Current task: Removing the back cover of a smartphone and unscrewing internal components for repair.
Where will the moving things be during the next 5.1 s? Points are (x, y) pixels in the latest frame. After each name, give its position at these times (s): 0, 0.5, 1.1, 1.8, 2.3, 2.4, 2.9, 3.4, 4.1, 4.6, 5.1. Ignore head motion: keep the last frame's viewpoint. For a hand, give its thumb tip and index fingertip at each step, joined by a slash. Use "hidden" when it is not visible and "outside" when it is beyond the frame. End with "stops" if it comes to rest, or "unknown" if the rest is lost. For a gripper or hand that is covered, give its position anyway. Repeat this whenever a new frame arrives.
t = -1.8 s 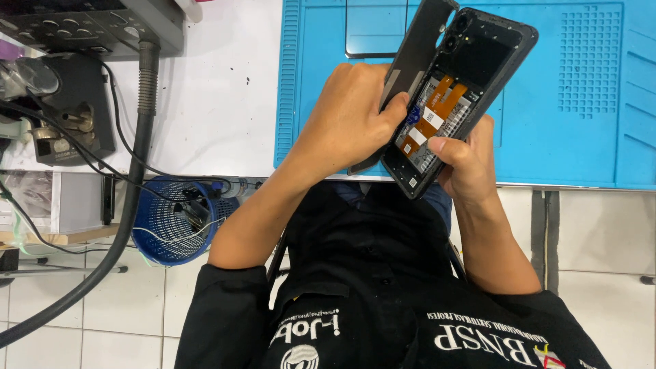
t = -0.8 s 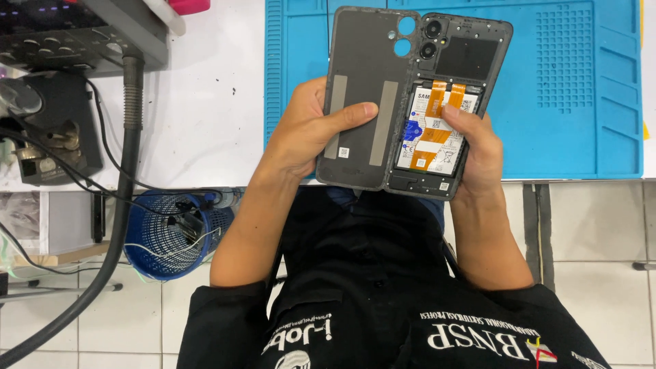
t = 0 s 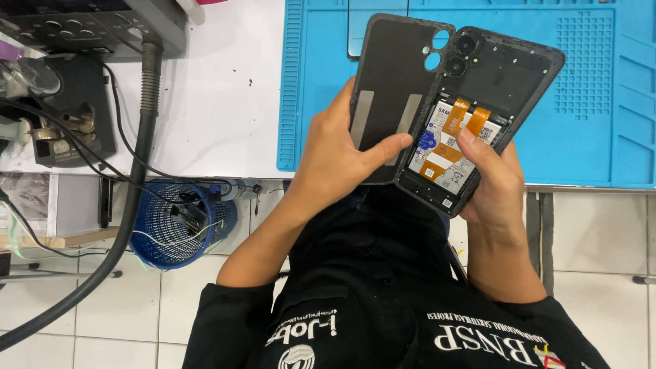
opened black smartphone with exposed battery: (474, 121) (482, 127) (482, 132) (500, 123) (536, 108) (543, 105) (573, 118) (606, 118) (605, 120) (552, 118) (480, 124)
dark gray phone back cover: (396, 99) (395, 108) (394, 122) (406, 96) (388, 82) (369, 71) (347, 68) (445, 88) (439, 97) (449, 101) (449, 101)
left hand: (412, 136)/(387, 75) (401, 153)/(394, 121) (398, 163)/(397, 132) (399, 165)/(382, 171) (391, 159)/(404, 146) (381, 146)/(391, 129) (350, 129)/(343, 97) (437, 114)/(415, 46) (428, 132)/(411, 78) (437, 131)/(415, 87) (477, 118)/(497, 120)
right hand: (463, 133)/(451, 100) (465, 145)/(451, 114) (470, 157)/(452, 117) (485, 151)/(464, 117) (517, 149)/(484, 63) (525, 147)/(484, 62) (599, 142)/(533, 72) (626, 140)/(594, 65) outside/(588, 67) (587, 104)/(527, 89) (498, 113)/(480, 103)

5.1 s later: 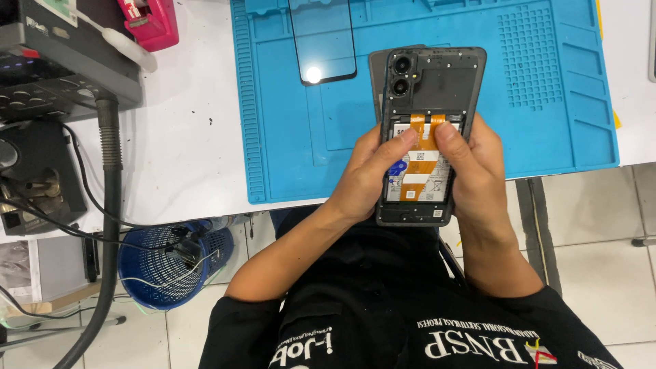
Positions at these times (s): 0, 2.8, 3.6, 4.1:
opened black smartphone with exposed battery: (427, 136) (384, 151) stops
left hand: (418, 134)/(441, 132) (352, 113)/(413, 100) (351, 118)/(413, 111) (351, 123)/(406, 110)

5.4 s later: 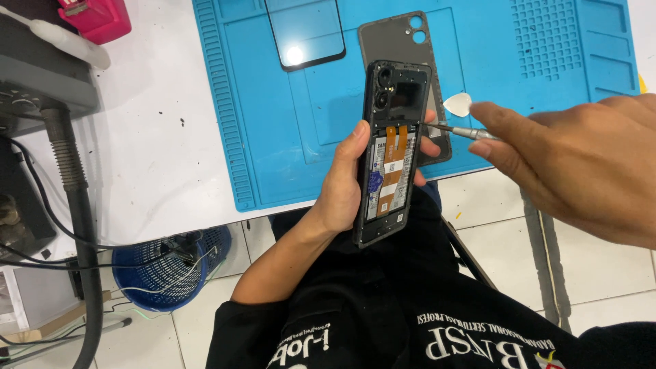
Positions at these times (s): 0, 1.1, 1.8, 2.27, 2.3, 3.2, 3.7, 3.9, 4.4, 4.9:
silver precision screwdriver: (494, 138) (500, 140) (498, 135) (487, 141) (487, 142) (477, 144) stops
left hand: (362, 122)/(428, 114) (359, 123)/(427, 119) (361, 121)/(433, 111) (361, 119)/(438, 117) (361, 120)/(439, 118) (367, 125)/(443, 128) (361, 122)/(441, 125) stops
right hand: (493, 150)/(482, 117) (485, 155)/(500, 113) (487, 145)/(498, 124) (477, 160)/(481, 128) (477, 159)/(480, 128) (471, 163)/(507, 139) (478, 135)/(516, 140) (463, 150)/(509, 137) (468, 160)/(487, 117) (471, 157)/(480, 121)

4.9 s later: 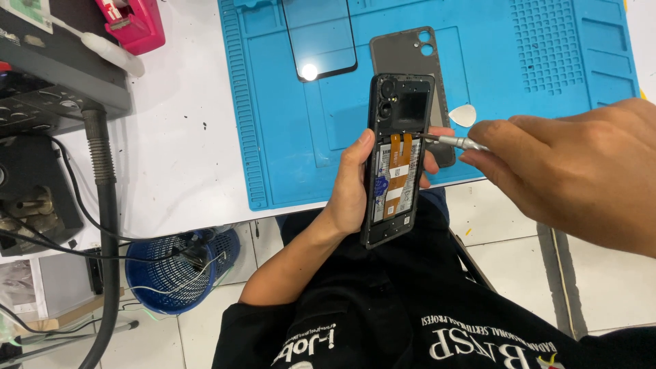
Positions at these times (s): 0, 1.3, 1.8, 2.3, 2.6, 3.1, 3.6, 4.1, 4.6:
silver precision screwdriver: (482, 147) (506, 111) (507, 111) (506, 110) (505, 109) (506, 110) (507, 108) (507, 139) (517, 106)
left hand: (369, 128)/(442, 134) (374, 131)/(438, 119) stops
right hand: (474, 163)/(482, 129) (506, 124)/(503, 98) (536, 116)/(488, 98) (498, 125)/(526, 102) (497, 127)/(515, 95) (493, 134)/(500, 66) (501, 122)/(511, 99) (500, 150)/(504, 130) (508, 120)/(512, 101)

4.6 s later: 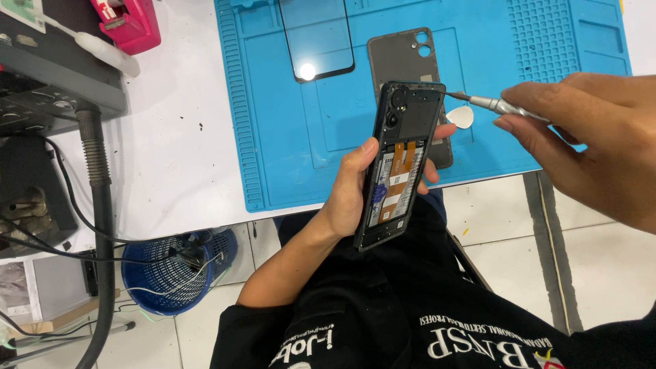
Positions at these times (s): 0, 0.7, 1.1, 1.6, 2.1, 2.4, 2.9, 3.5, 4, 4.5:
silver precision screwdriver: (515, 110) (510, 111) (512, 114) (510, 118) (513, 112) (513, 113) (514, 113) (504, 139) (500, 119) (494, 123)
left hand: (373, 139)/(437, 125) (380, 146)/(442, 138) (382, 147)/(445, 138) (383, 149)/(444, 143) (382, 147)/(443, 139) (379, 147)/(442, 138) (381, 146)/(442, 139) (375, 139)/(438, 129) (377, 142)/(439, 128) (383, 145)/(445, 140)
right hand: (506, 123)/(509, 104) (561, 129)/(479, 94) (564, 125)/(484, 97) (515, 136)/(489, 86) (507, 139)/(506, 79) (504, 139)/(516, 60) (506, 130)/(516, 103) (499, 154)/(499, 129) (500, 142)/(496, 110) (538, 138)/(472, 107)

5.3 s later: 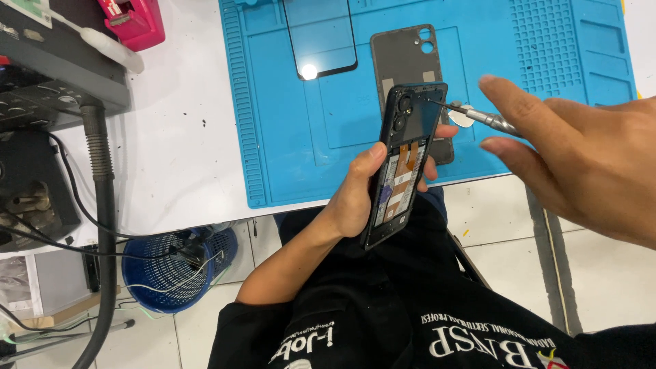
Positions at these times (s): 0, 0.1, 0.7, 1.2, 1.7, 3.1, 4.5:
silver precision screwdriver: (496, 122) (499, 121) (499, 121) (512, 119) (508, 122) (492, 122) (495, 121)
right hand: (502, 147)/(499, 100) (504, 143)/(514, 116) (499, 147)/(503, 94) (508, 136)/(514, 114) (514, 144)/(513, 113) (538, 129)/(472, 105) (486, 156)/(496, 101)

